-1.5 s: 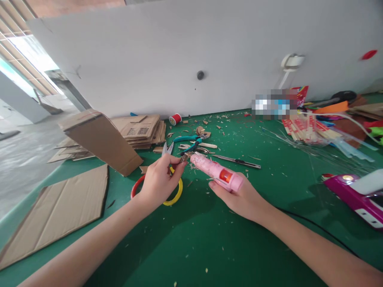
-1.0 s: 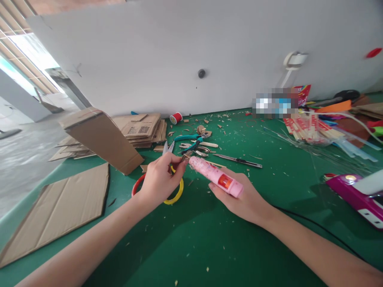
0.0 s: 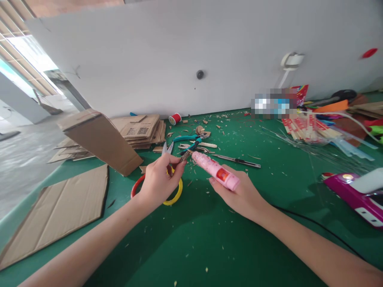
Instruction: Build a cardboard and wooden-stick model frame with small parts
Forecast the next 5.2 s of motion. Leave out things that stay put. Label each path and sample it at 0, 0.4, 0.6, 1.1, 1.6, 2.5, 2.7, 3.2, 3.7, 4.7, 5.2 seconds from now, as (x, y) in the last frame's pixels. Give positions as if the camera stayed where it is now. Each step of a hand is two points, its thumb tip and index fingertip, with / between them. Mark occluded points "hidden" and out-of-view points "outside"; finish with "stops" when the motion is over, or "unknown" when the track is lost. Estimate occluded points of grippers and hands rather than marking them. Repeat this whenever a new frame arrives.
pink hot glue gun: (215, 170) (214, 171) (224, 163) (219, 171) (219, 171) (219, 174) (219, 176) (221, 178) (221, 181) (220, 174) (218, 173)
left hand: (181, 163)/(178, 167) (180, 163)/(178, 166) (178, 162)/(176, 162) (176, 162)/(177, 160) (177, 162)/(177, 160) (178, 164)/(176, 161) (178, 165)/(177, 159) (179, 165)/(179, 160) (179, 165)/(178, 163) (180, 161)/(179, 153) (181, 161)/(180, 158)
right hand: (211, 181)/(218, 184) (211, 182)/(218, 184) (216, 176)/(221, 181) (213, 182)/(219, 187) (213, 182)/(220, 187) (213, 185)/(223, 191) (213, 187)/(224, 192) (216, 190)/(225, 193) (215, 191)/(226, 195) (215, 186)/(219, 189) (214, 184)/(223, 190)

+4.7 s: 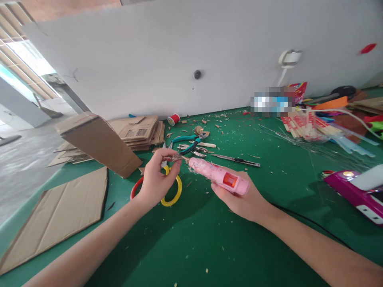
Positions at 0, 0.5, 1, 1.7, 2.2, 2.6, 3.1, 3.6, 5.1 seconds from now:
pink hot glue gun: (218, 175) (216, 174) (215, 178) (217, 178) (215, 177) (214, 178) (212, 177) (212, 171) (253, 136)
thin wooden stick with small end piece: hidden hidden hidden hidden hidden hidden (100, 181) (114, 183) hidden
left hand: (178, 162)/(176, 154) (179, 162)/(178, 159) (179, 163)/(179, 161) (178, 163)/(178, 162) (178, 162)/(179, 161) (178, 163)/(179, 161) (178, 162)/(177, 161) (177, 161)/(178, 161) (189, 173)/(191, 172)

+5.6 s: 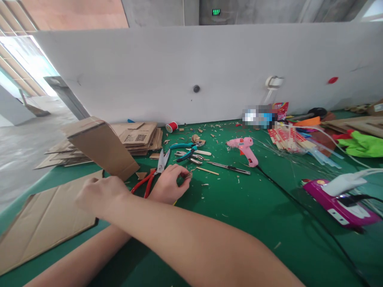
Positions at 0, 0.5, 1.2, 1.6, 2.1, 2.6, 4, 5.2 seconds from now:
small folded cardboard piece: hidden (180, 163) (179, 163) (178, 164) (183, 166) (187, 166) (194, 168) (193, 168)
thin wooden stick with small end piece: hidden (195, 154) (193, 167) (191, 169) (188, 171) (190, 173) (195, 179) (195, 179)
left hand: (187, 177)/(188, 177) (185, 165)/(181, 169) (185, 166)/(181, 167) (183, 167)/(181, 167) (181, 168)/(182, 167) (183, 169)/(185, 167) (191, 173)/(192, 169) (192, 174)/(193, 176)
right hand: (84, 198)/(90, 207) (195, 160)/(186, 158) (199, 173)/(192, 169) (198, 176)/(190, 170) (195, 180)/(187, 181) (193, 178)/(190, 166) (201, 171)/(193, 173) (201, 173)/(193, 173)

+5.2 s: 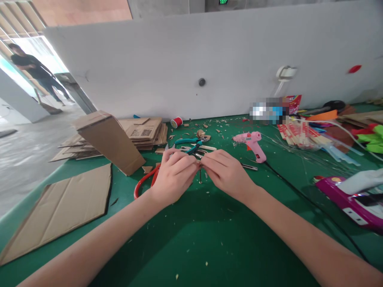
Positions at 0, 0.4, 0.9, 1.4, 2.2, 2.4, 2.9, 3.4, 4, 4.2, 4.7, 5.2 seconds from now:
left hand: (197, 167)/(198, 169) (196, 165)/(194, 159) (189, 163)/(189, 163) (190, 170)/(187, 174) (194, 163)/(199, 162) (195, 163)/(199, 160) (193, 163)/(196, 164) (195, 165)/(199, 160) (195, 167)/(200, 167) (196, 168)/(201, 167) (195, 170)/(201, 171) (193, 170)/(195, 177)
right hand: (207, 166)/(198, 166) (207, 165)/(202, 165) (209, 162)/(206, 162) (211, 161)/(207, 161) (207, 164)/(201, 163) (208, 163)/(201, 164) (207, 164)/(201, 160) (207, 163)/(203, 165) (208, 166)/(200, 169) (207, 167)/(200, 169) (207, 167)/(199, 170) (207, 171)/(199, 174)

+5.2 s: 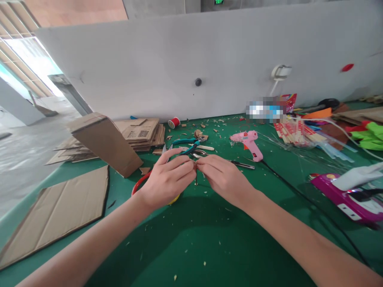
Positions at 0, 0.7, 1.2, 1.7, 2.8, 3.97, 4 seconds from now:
small folded cardboard piece: (195, 164) (188, 167) (189, 165) (187, 166) (189, 174) (199, 168) (200, 168)
thin wooden stick with small end piece: (196, 176) (195, 176) (195, 175) hidden (196, 173) (208, 166) (209, 169)
left hand: (189, 170)/(191, 177) (184, 155)/(176, 169) (189, 157)/(181, 162) (188, 169)/(192, 165) (193, 166)/(192, 170) (197, 168)/(199, 166) (198, 170)/(200, 168)
right hand: (204, 170)/(195, 174) (202, 176)/(194, 173) (199, 167)/(198, 168) (201, 171)/(192, 161) (196, 171)/(198, 180) (206, 170)/(206, 171) (208, 171)/(207, 174)

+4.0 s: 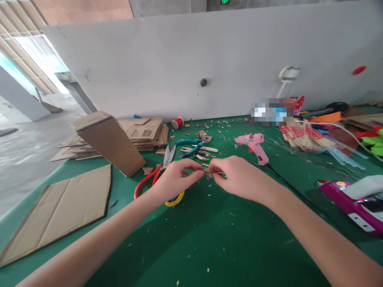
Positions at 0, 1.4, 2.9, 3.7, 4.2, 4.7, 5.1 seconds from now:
small folded cardboard piece: (205, 171) (201, 183) (192, 162) (192, 161) (193, 160) (197, 163) (196, 165)
thin wooden stick with small end piece: (214, 172) hidden (198, 163) (198, 162) (199, 161) (204, 160) (203, 161)
left hand: (204, 172)/(205, 170) (202, 181)/(198, 175) (192, 162)/(194, 160) (193, 163)/(195, 160) (193, 161)/(194, 156) (196, 162)/(200, 158) (195, 163)/(199, 157)
right hand: (214, 174)/(213, 177) (194, 155)/(195, 165) (203, 167)/(202, 175) (204, 169)/(202, 176) (203, 161)/(204, 169) (206, 165)/(209, 170) (205, 163)/(204, 169)

